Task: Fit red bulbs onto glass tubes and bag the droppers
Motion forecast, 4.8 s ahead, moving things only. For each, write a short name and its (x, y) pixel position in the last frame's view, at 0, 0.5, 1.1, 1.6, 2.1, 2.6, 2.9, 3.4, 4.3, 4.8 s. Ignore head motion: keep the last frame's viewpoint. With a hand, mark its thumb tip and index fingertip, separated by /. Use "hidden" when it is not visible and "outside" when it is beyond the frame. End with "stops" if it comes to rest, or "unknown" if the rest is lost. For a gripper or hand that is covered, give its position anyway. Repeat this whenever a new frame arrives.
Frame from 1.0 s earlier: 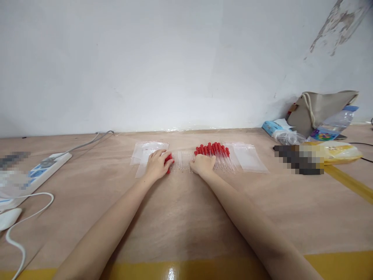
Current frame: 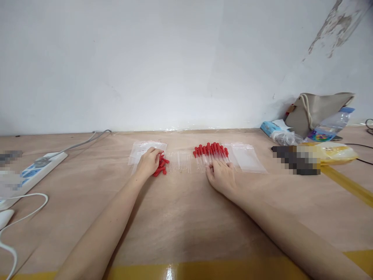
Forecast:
red rubber bulb: (160, 155) (161, 159) (155, 159) (182, 175) (180, 179) (182, 187) (185, 191) (193, 155) stops
clear glass tube: (206, 163) (199, 169) (199, 170) (195, 175) (191, 179) (192, 185) (192, 190) (199, 163) hidden hidden
left hand: (159, 153)/(164, 153) (159, 162)/(166, 158) (155, 160)/(162, 155) (180, 178)/(184, 173) (184, 182)/(185, 178) (187, 188)/(188, 189) (186, 193)/(190, 191) (180, 183)/(180, 171) (166, 161)/(165, 160) (163, 158)/(161, 161)
right hand: (209, 167)/(210, 169) (205, 173)/(205, 176) (204, 174)/(204, 175) (202, 178)/(196, 176) (200, 182)/(193, 179) (200, 184)/(194, 185) (197, 189)/(192, 190) (201, 165)/(202, 171) (189, 162)/(193, 165) (190, 160)/(192, 165)

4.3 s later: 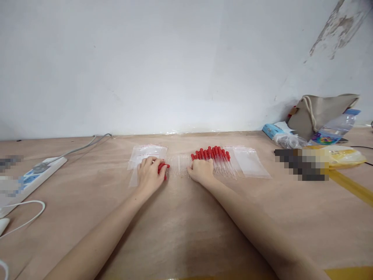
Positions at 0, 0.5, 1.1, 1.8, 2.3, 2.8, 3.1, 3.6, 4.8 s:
red rubber bulb: hidden (160, 161) (184, 177) (183, 180) (184, 184) (184, 186) (184, 186) (194, 152) hidden
clear glass tube: hidden hidden (201, 172) (194, 180) (193, 184) (194, 186) (193, 186) (198, 161) hidden
left hand: (166, 166)/(165, 165) (163, 163)/(161, 166) (184, 176)/(185, 176) (185, 181)/(187, 181) (186, 184)/(188, 187) (187, 187)/(189, 188) (187, 186)/(188, 188) (168, 168)/(166, 161) (168, 165)/(170, 167)
right hand: (190, 167)/(194, 170) (191, 165)/(193, 169) (203, 173)/(198, 170) (201, 183)/(197, 182) (201, 182)/(197, 184) (200, 184)/(197, 187) (197, 185)/(196, 189) (198, 161)/(200, 168) (198, 167)/(199, 169)

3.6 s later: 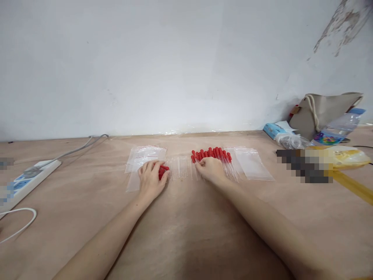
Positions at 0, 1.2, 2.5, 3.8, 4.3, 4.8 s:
red rubber bulb: hidden (165, 168) (183, 182) (185, 186) (194, 161) (194, 157)
clear glass tube: hidden (197, 167) (196, 177) (194, 185) (203, 167) (197, 166)
left hand: (167, 171)/(165, 164) (168, 168)/(169, 169) (187, 185)/(184, 179) (188, 187)/(190, 187) (184, 191)/(183, 175) (169, 189)/(170, 192)
right hand: (199, 163)/(201, 170) (199, 169)/(200, 171) (204, 179)/(202, 180) (201, 184)/(199, 186) (206, 170)/(207, 176) (200, 161)/(203, 167)

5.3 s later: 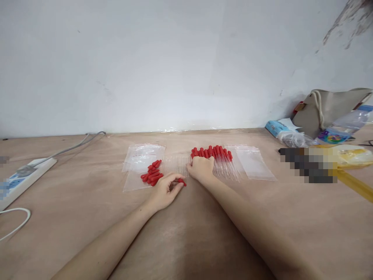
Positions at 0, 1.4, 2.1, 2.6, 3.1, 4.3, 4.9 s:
red rubber bulb: (182, 182) (182, 179) (185, 185) (185, 180) (200, 151) hidden hidden
clear glass tube: (189, 164) (195, 179) (194, 185) (193, 182) (205, 159) hidden hidden
red rubber bulb: hidden hidden hidden hidden hidden (147, 164) (185, 181)
clear glass tube: hidden hidden hidden hidden hidden (201, 166) (196, 181)
left hand: (181, 183)/(185, 178) (185, 180)/(188, 178) (188, 187)/(189, 188) (184, 182)/(187, 176) (164, 171)/(161, 174) (148, 159)/(151, 161) (187, 183)/(189, 180)
right hand: (190, 163)/(194, 167) (203, 181)/(198, 181) (200, 185)/(197, 186) (198, 182)/(198, 185) (203, 157)/(205, 163) (204, 168)/(202, 169) (205, 183)/(201, 182)

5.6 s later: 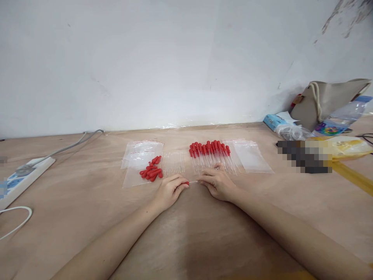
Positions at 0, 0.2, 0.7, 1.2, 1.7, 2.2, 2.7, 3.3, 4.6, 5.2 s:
red rubber bulb: (185, 184) (185, 185) (184, 167) (189, 152) (187, 152) (187, 152) (187, 152) (187, 152) (187, 152) hidden
clear glass tube: (195, 182) (194, 184) (194, 173) (191, 160) hidden hidden hidden hidden hidden hidden
red rubber bulb: hidden hidden hidden (147, 162) (147, 158) (147, 155) (163, 161) (177, 173) (185, 184) (186, 155)
clear glass tube: hidden hidden hidden hidden hidden (183, 163) (186, 169) (192, 161) (193, 183) (194, 164)
left hand: (187, 183)/(190, 186) (188, 186)/(190, 188) (177, 171)/(178, 165) (157, 161)/(154, 160) (151, 160)/(152, 158) (149, 158)/(150, 152) (164, 162)/(166, 160) (180, 175)/(181, 173) (188, 185)/(189, 184) (168, 164)/(169, 158)
right hand: (204, 179)/(197, 182) (203, 182)/(198, 184) (199, 174)/(199, 178) (190, 159)/(193, 164) (183, 160)/(187, 163) (186, 158)/(188, 163) (182, 166)/(191, 166) (194, 163)/(195, 165) (200, 182)/(192, 182) (198, 165)/(200, 171)

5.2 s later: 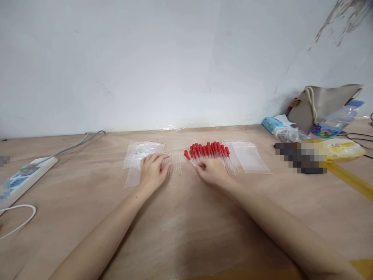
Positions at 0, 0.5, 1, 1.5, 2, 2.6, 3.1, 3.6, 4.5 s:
red rubber bulb: hidden (149, 163) (152, 161) (152, 159) (161, 157) (180, 173) (184, 182) (184, 180) (190, 153)
clear glass tube: hidden hidden (183, 163) (189, 160) (204, 163) (192, 174) (193, 180) (192, 180) (193, 160)
left hand: (170, 164)/(170, 159) (158, 161)/(156, 162) (155, 160)/(153, 164) (154, 159)/(151, 162) (164, 159)/(163, 155) (183, 175)/(183, 173) (187, 182)/(187, 184) (187, 182)/(187, 181) (154, 165)/(152, 164)
right hand: (198, 166)/(201, 172) (191, 156)/(195, 162) (186, 162)/(188, 165) (191, 161)/(192, 162) (207, 165)/(203, 164) (200, 175)/(193, 173) (203, 179)/(194, 179) (200, 181)/(194, 181) (191, 159)/(195, 163)

